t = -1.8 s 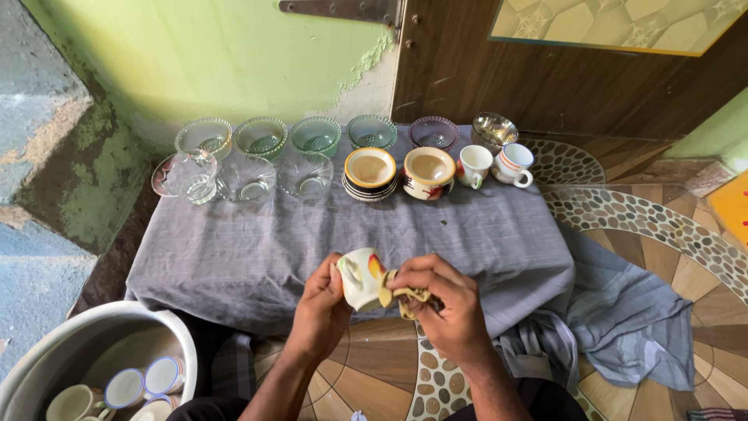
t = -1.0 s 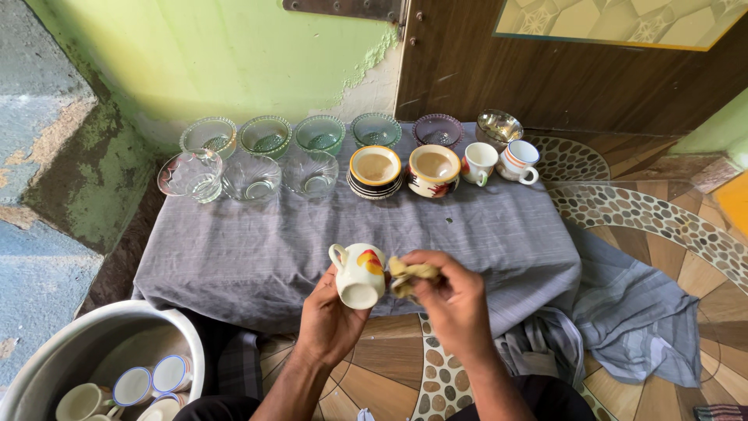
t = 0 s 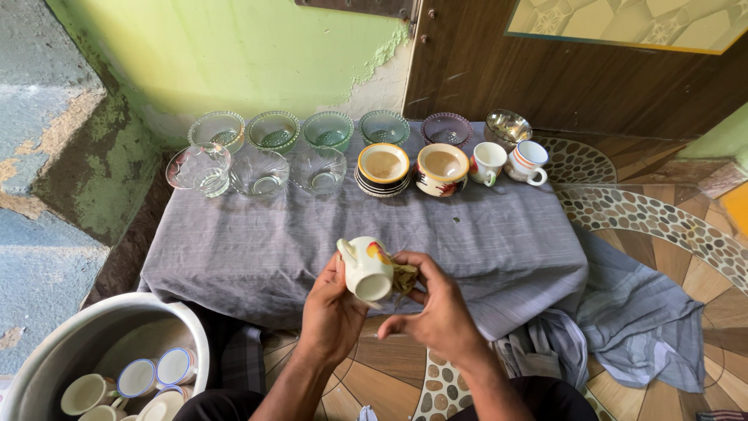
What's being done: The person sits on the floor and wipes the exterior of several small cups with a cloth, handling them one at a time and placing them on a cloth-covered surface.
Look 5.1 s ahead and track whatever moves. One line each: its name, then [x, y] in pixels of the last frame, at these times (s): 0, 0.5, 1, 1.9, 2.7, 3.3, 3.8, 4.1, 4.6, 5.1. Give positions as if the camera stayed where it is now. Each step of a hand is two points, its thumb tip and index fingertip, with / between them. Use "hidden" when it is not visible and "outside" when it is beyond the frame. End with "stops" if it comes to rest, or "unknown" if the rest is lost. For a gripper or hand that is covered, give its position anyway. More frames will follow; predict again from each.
small white cup with fruit design: [368, 269] [357, 263] [371, 269] [397, 288] [384, 282] [372, 264] [375, 266] [370, 261] [370, 292] [376, 295]
small tan wiping cloth: [404, 278] [417, 267] [398, 246] [407, 254] [413, 272] [390, 284] [410, 271] [394, 284] [402, 281] [395, 266]
left hand: [338, 261]/[361, 247] [335, 257]/[358, 244] [352, 267]/[372, 248] [372, 273]/[398, 272] [357, 266]/[383, 262] [347, 263]/[372, 256] [348, 263]/[374, 257] [342, 258]/[368, 254] [350, 265]/[364, 274] [362, 262]/[372, 273]
right hand: [378, 326]/[392, 263] [431, 271]/[423, 259] [394, 300]/[393, 248] [425, 276]/[409, 253] [424, 280]/[410, 255] [402, 291]/[378, 279] [420, 278]/[401, 262] [410, 288]/[388, 274] [408, 288]/[402, 266] [400, 284]/[395, 264]

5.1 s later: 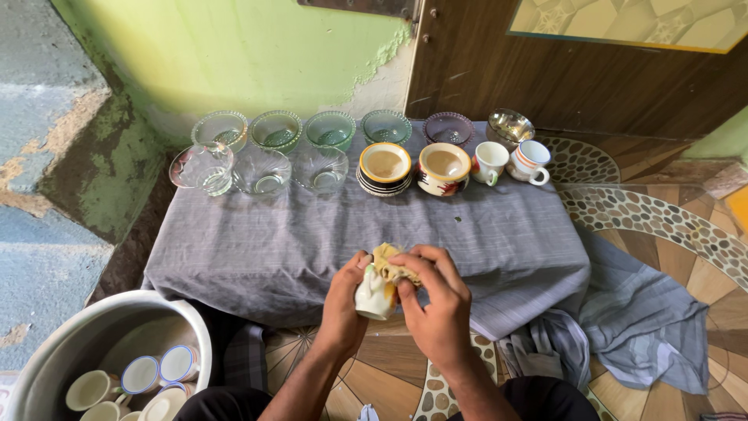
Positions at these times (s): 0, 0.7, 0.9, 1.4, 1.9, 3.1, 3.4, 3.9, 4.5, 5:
small white cup with fruit design: [375, 294] [368, 287] [371, 284] [398, 269] [396, 261] [384, 272] [371, 273] [377, 286] [385, 294] [379, 297]
small tan wiping cloth: [394, 264] [394, 293] [394, 293] [412, 280] [392, 290] [424, 265] [404, 283] [411, 276] [418, 274] [413, 279]
left hand: [361, 260]/[371, 271] [356, 263]/[361, 283] [355, 259]/[362, 280] [388, 279]/[393, 267] [379, 272]/[388, 259] [371, 283]/[387, 266] [371, 286]/[385, 269] [372, 280]/[386, 265] [369, 278]/[386, 269] [358, 269]/[381, 271]
right hand: [399, 283]/[394, 263] [395, 307]/[389, 276] [397, 304]/[386, 277] [411, 288]/[414, 262] [390, 300]/[394, 281] [418, 268]/[419, 255] [408, 287]/[410, 268] [410, 277]/[408, 257] [409, 278]/[407, 262] [407, 281]/[403, 260]

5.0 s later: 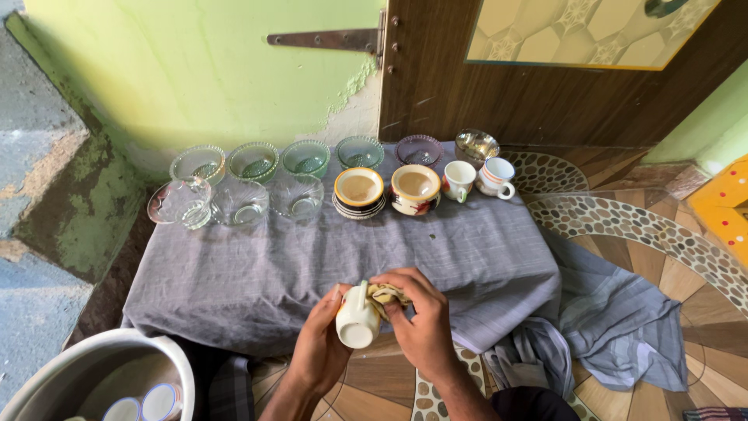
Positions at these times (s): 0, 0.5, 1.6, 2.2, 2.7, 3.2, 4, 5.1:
small white cup with fruit design: [358, 318] [347, 299] [354, 291] [355, 302] [367, 296] [355, 292] [348, 287] [365, 317]
small tan wiping cloth: [387, 297] [365, 300] [388, 304] [395, 298] [403, 291] [393, 300] [367, 306] [391, 294]
left hand: [336, 292]/[358, 292] [322, 289]/[348, 269] [332, 294]/[339, 276] [318, 289]/[350, 284] [341, 295]/[367, 284] [330, 293]/[358, 285] [329, 294]/[351, 279] [361, 319]/[369, 300]
right hand: [382, 300]/[375, 280] [373, 309]/[365, 287] [386, 305]/[395, 289] [387, 303]/[393, 285] [395, 301]/[400, 285] [382, 301]/[388, 284] [369, 317]/[374, 307] [389, 298]/[385, 288]

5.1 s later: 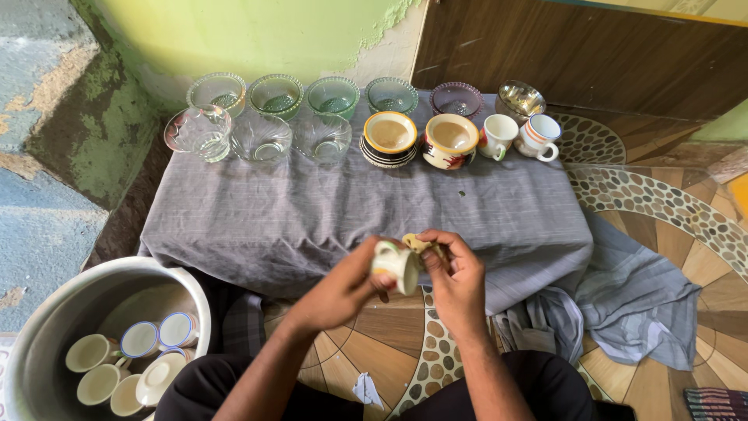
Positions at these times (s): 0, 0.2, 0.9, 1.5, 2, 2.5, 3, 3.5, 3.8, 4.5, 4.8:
small white cup with fruit design: [395, 268] [395, 269] [396, 265] [382, 249] [378, 249] [389, 266] [390, 248] [391, 241] [393, 245] [385, 249] [383, 244]
small tan wiping cloth: [423, 247] [408, 249] [412, 250] [396, 263] [396, 263] [406, 267] [413, 261] [406, 276] [430, 266] [419, 263] [381, 271]
left hand: [392, 269]/[399, 250] [401, 279]/[400, 249] [408, 282]/[394, 241] [400, 280]/[382, 226] [396, 285]/[379, 225] [404, 300]/[395, 241] [402, 273]/[384, 230] [362, 240]/[387, 236] [362, 238]/[395, 244] [375, 249]/[386, 244] [371, 247]/[382, 241]
right hand: [421, 250]/[417, 240] [419, 257]/[414, 250] [421, 263]/[416, 255] [398, 280]/[396, 268] [397, 276]/[393, 266] [395, 282]/[390, 266] [400, 270]/[398, 258] [397, 273]/[398, 267] [418, 265]/[424, 262] [406, 265]/[412, 257] [389, 281]/[384, 273]

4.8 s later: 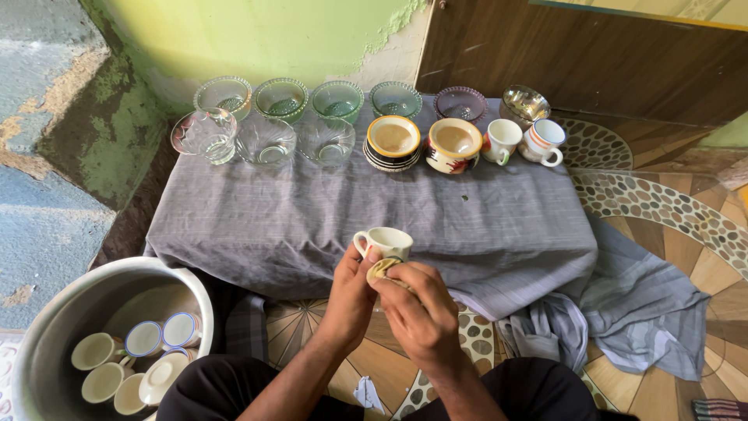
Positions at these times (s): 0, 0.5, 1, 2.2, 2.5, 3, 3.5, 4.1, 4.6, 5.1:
small white cup with fruit design: [387, 247] [388, 254] [401, 260] [406, 272] [407, 273] [403, 270] [402, 268] [419, 285] [407, 293] [404, 285]
small tan wiping cloth: [385, 274] [410, 259] [445, 258] [429, 272] [431, 267] [396, 293] [392, 291] [443, 266] [396, 291] [393, 299]
left hand: [374, 250]/[386, 243] [371, 249]/[394, 241] [383, 256]/[399, 250] [416, 300]/[403, 232] [414, 299]/[405, 232] [415, 294]/[403, 229] [418, 298]/[407, 233] [422, 311]/[400, 225] stops
right hand: [393, 284]/[387, 276] [407, 270]/[405, 258] [431, 256]/[436, 246] [434, 282]/[431, 271] [431, 279]/[427, 268] [413, 288]/[409, 286] [413, 286]/[403, 280] [434, 265]/[427, 255] [410, 293]/[403, 282] [412, 297]/[406, 288]

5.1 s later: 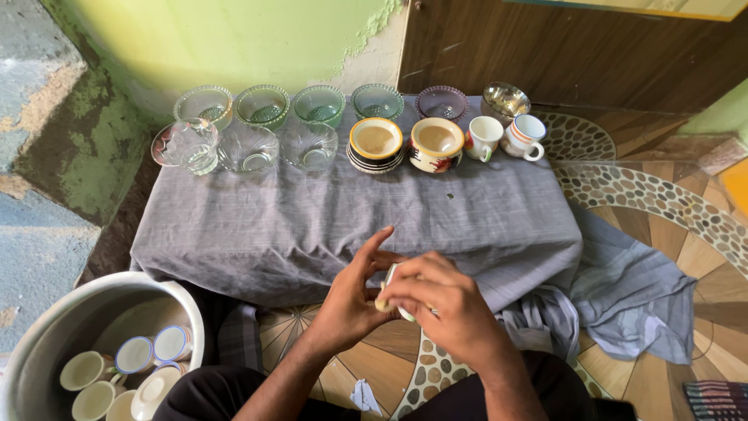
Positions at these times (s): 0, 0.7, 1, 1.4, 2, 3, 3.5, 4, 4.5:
small white cup with fruit design: [394, 288] [398, 289] [401, 287] [395, 265] [368, 246] [381, 258] [389, 265] [382, 261] [378, 261]
small tan wiping cloth: [382, 302] [418, 285] [430, 269] [429, 264] [396, 264] [413, 256] [418, 254] [410, 253] [408, 256]
left hand: [411, 313]/[390, 229] [405, 312]/[386, 226] [402, 314]/[383, 226] [378, 273]/[384, 237] [358, 256]/[353, 219] [367, 258]/[370, 257] [372, 263]/[374, 264] [355, 250]/[366, 263] [354, 249]/[384, 254]
right hand: [400, 299]/[394, 290] [410, 287]/[406, 276] [416, 268]/[412, 259] [425, 256]/[415, 245] [397, 272]/[396, 263] [406, 264]/[402, 247] [414, 260]/[411, 242] [409, 268]/[404, 253] [409, 268]/[409, 255]

